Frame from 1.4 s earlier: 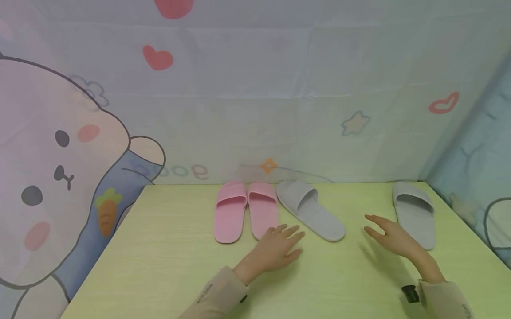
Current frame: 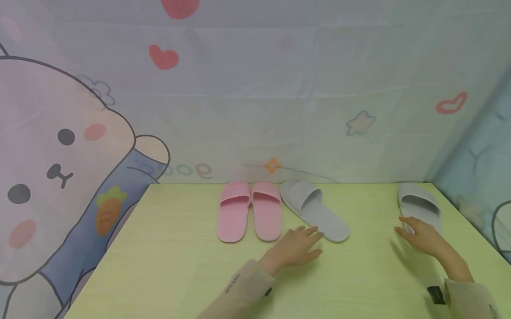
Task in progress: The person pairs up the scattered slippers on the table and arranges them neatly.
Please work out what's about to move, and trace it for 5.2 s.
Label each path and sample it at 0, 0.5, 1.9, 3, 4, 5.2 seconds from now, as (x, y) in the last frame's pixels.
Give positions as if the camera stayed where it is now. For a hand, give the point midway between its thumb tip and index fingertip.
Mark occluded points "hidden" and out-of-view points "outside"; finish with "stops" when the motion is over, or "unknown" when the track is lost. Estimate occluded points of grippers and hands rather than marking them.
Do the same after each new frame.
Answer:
left hand: (317, 237) (324, 238) (338, 240) (337, 243) (334, 244) (333, 245)
right hand: (386, 219) (393, 220) (388, 219) (391, 225) (388, 226) (386, 234)

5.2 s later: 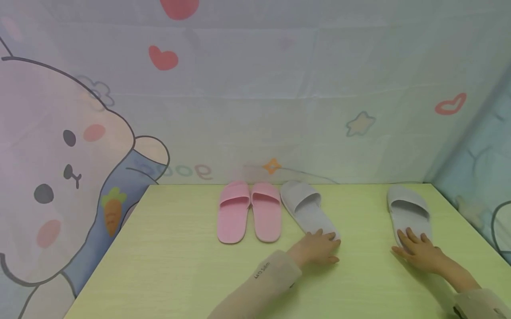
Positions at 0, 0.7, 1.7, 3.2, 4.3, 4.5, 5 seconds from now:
gray slipper: (410, 219) (402, 219) (380, 219) (357, 218) (347, 218) (347, 218) (342, 217)
left hand: (332, 245) (330, 249) (321, 250) (311, 253) (311, 257) stops
right hand: (385, 235) (377, 237) (358, 238) (339, 244) (339, 251) (338, 253) (334, 251)

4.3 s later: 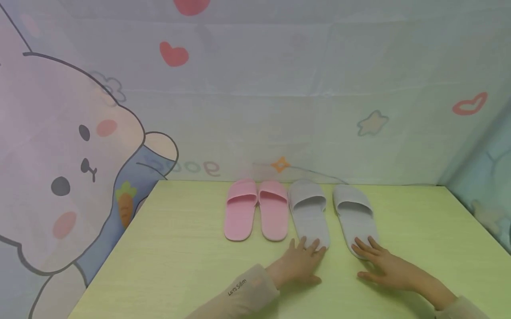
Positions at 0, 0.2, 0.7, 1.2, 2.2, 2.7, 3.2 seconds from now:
gray slipper: (356, 220) (355, 220) (351, 218) (346, 217) stops
right hand: (347, 253) (346, 254) (342, 252) (337, 250) stops

